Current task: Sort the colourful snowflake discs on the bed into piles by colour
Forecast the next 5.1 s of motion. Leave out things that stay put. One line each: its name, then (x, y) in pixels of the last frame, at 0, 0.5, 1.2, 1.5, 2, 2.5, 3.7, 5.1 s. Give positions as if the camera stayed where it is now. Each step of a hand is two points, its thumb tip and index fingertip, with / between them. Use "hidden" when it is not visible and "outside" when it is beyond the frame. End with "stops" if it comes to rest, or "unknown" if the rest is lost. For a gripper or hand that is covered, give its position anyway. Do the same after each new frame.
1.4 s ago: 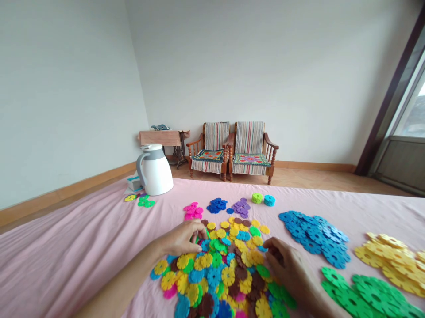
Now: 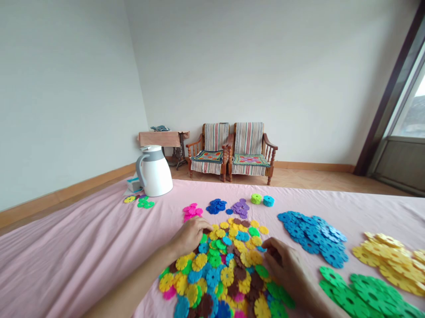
pink snowflake disc: hidden (239, 296) (239, 287) (242, 282) (239, 278) (240, 269) (198, 212) hidden
purple snowflake disc: hidden hidden hidden hidden hidden (228, 287) (228, 287) (232, 210)
left hand: (202, 230)/(216, 231) (235, 303)/(246, 295) (236, 299)/(247, 286) (242, 281)/(243, 287) (238, 285)/(244, 279) (238, 265)/(243, 273) (202, 219)/(203, 220) (232, 212)/(232, 217)

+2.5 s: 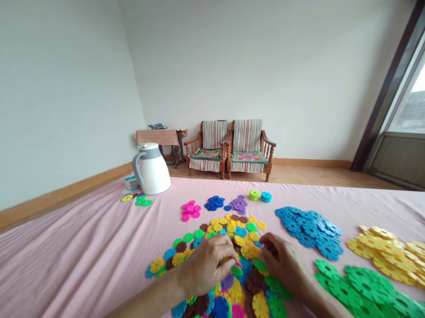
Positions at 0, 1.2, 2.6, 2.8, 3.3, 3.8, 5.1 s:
pink snowflake disc: (237, 264) (196, 209) hidden hidden hidden hidden hidden
purple snowflake disc: (227, 281) (227, 281) (229, 207) (232, 202) (235, 203) hidden hidden
pink snowflake disc: (238, 312) (238, 312) (238, 312) (238, 312) (238, 312) (238, 312) (244, 287)
left hand: (235, 260)/(240, 267) (200, 215)/(201, 217) (230, 208)/(230, 213) (230, 200)/(231, 205) (228, 208)/(229, 207) (239, 267)/(242, 264) (244, 285)/(247, 290)

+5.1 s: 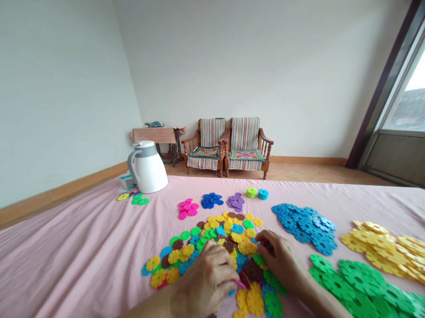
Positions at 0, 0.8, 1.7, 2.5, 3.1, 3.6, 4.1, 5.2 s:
pink snowflake disc: (240, 284) (189, 207) hidden hidden hidden hidden hidden hidden
pink snowflake disc: hidden (218, 286) (227, 276) (189, 207) hidden hidden hidden hidden
pink snowflake disc: hidden hidden hidden hidden (247, 282) (246, 287) (232, 252) (189, 207)
left hand: (240, 282)/(243, 286) (203, 228)/(204, 229) (221, 272)/(222, 272) (242, 278)/(252, 273) (248, 287)/(256, 283) (250, 299)/(260, 284) (228, 247)/(230, 248) (264, 281)/(269, 277)
right hand: (262, 246)/(256, 246) (262, 246)/(257, 246) (263, 246)/(257, 245) (262, 245)/(256, 246) (262, 250)/(257, 254) (264, 248)/(258, 247) (260, 241)/(257, 239) (270, 235)/(264, 236)

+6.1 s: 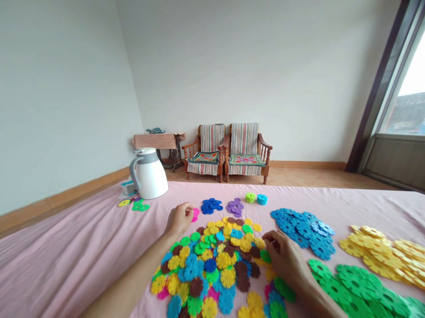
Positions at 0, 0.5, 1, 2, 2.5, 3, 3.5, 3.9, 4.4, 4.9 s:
pink snowflake disc: (269, 290) (269, 290) (268, 292) (268, 295) (257, 283) (247, 273) (198, 228) (183, 216) hidden hidden
left hand: (192, 212)/(196, 212) (234, 244)/(238, 248) outside/(272, 292) outside/(272, 295) (267, 282)/(255, 272) (254, 264)/(253, 267) (200, 226)/(198, 225) (183, 214)/(182, 210) (198, 303)/(208, 264) (191, 242)/(197, 240)

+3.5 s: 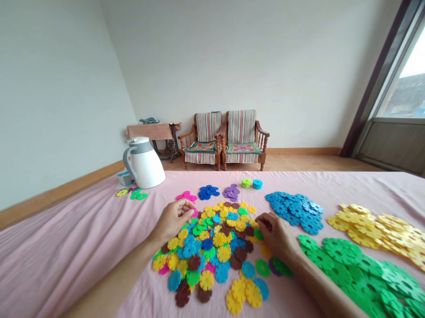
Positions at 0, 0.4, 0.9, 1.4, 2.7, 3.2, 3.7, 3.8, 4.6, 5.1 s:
pink snowflake disc: (194, 213) (181, 203) hidden hidden hidden hidden hidden hidden hidden hidden
pink snowflake disc: hidden hidden hidden hidden hidden (208, 261) (215, 240) (214, 240) (178, 203) hidden
left hand: (196, 211)/(195, 210) (180, 201)/(179, 198) (196, 276)/(205, 244) (188, 226)/(194, 223) (179, 230)/(182, 228) (180, 232)/(183, 229) (177, 224)/(180, 222) (175, 223)/(179, 220) (168, 213)/(170, 211) (168, 213)/(170, 212)
right hand: (262, 223)/(256, 226) (261, 222)/(256, 226) (261, 224)/(257, 227) (259, 222)/(256, 222) (214, 265)/(207, 256) (209, 257)/(210, 261) (219, 239)/(215, 246) (219, 237)/(216, 243) (180, 237)/(174, 244) (168, 270)/(168, 271)

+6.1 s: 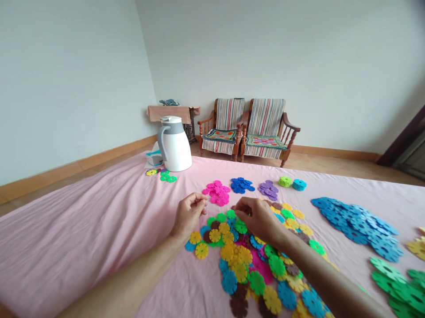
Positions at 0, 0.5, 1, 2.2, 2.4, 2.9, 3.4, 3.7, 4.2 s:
pink snowflake disc: (256, 242) (256, 242) (273, 241) (218, 192) hidden hidden hidden hidden hidden
pink snowflake disc: hidden (259, 230) (259, 230) (259, 229) (257, 229) (250, 209) (219, 193) hidden hidden
pink snowflake disc: hidden hidden hidden hidden hidden (256, 231) (256, 231) (256, 229) (253, 217)
right hand: (239, 213)/(236, 215) (285, 232)/(280, 236) (271, 244)/(270, 241) (266, 232)/(260, 229) (263, 234)/(257, 231) (251, 216)/(247, 211) (253, 214)/(249, 214) (260, 232)/(254, 229) (258, 219)/(253, 221)

